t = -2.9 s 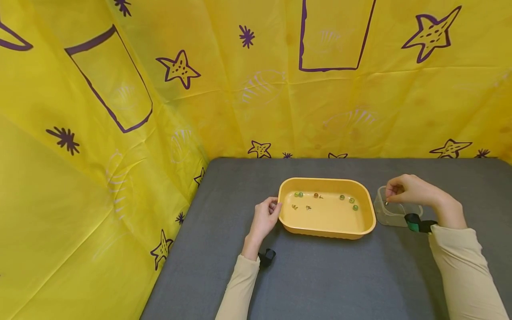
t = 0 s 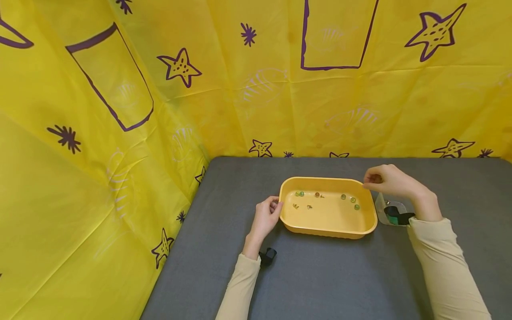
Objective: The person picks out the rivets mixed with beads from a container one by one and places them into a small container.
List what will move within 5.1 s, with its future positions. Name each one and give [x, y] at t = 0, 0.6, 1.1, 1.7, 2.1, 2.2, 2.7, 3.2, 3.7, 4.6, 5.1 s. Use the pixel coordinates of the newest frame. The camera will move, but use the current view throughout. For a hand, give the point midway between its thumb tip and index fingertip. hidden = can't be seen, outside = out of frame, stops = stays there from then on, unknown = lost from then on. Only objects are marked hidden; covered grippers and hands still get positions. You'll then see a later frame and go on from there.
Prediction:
right hand: [364, 188] [344, 189] [331, 194] [319, 199] [316, 202] [315, 203] [313, 208] stops

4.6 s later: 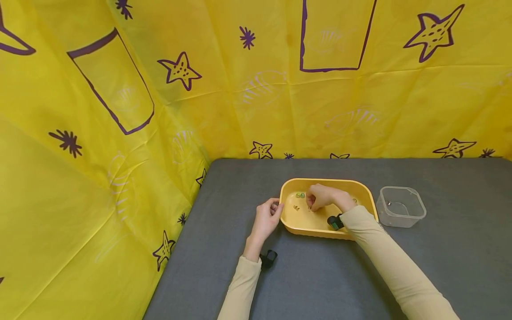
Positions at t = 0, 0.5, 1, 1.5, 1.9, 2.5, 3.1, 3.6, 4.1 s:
small metal rivet: [311, 209] [312, 208] [315, 205] [320, 200] [325, 198] [333, 195] [346, 194] [356, 194] [363, 193]
right hand: [311, 210] [312, 208] [316, 204] [321, 201] [325, 200] [334, 197] [346, 196] [356, 195] [363, 196]

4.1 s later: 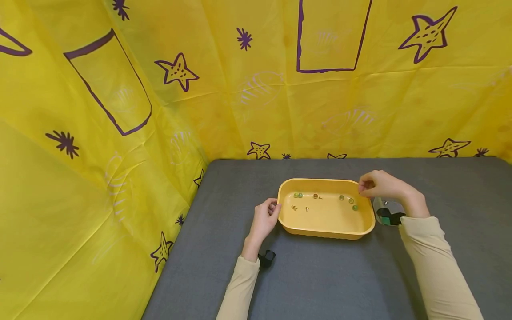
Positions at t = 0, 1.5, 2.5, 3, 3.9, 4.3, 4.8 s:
small metal rivet: [360, 193] [383, 195] [393, 200] hidden hidden hidden hidden
right hand: [360, 196] [383, 197] [395, 202] [396, 202] [368, 190] [348, 190] [331, 195]

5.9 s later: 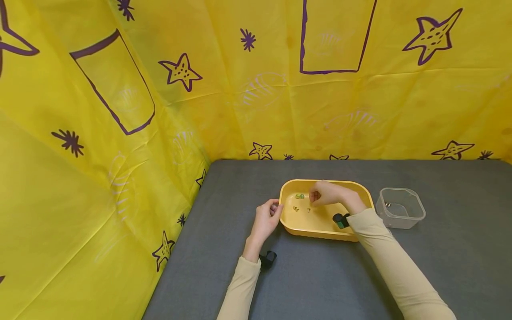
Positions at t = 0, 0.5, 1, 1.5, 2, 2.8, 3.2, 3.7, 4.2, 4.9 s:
small metal rivet: [309, 210] [309, 210] [309, 210] [309, 210] [309, 210] [310, 206] [315, 200] [323, 195] [332, 192] [346, 187]
right hand: [313, 205] [309, 210] [309, 211] [309, 211] [309, 211] [311, 205] [315, 201] [323, 197] [332, 193] [345, 189]

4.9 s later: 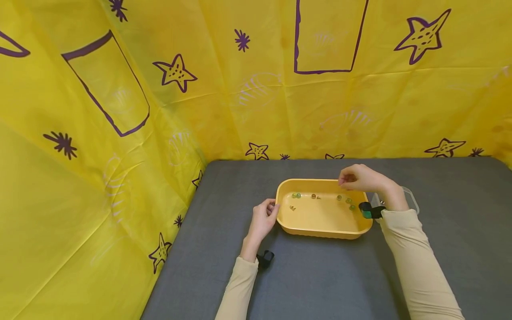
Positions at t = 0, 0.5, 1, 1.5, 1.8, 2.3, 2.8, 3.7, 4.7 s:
small metal rivet: [341, 186] [355, 185] [368, 186] [381, 189] [385, 192] [389, 195] [393, 198] hidden hidden
right hand: [340, 188] [355, 188] [368, 189] [382, 191] [386, 193] [391, 197] [393, 200] [393, 200] [356, 188]

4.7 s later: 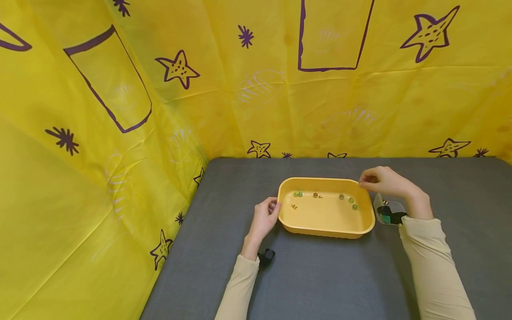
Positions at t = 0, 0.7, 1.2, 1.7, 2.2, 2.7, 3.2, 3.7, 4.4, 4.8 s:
right hand: [359, 187] [328, 190] [312, 195] [303, 200] [298, 205] stops

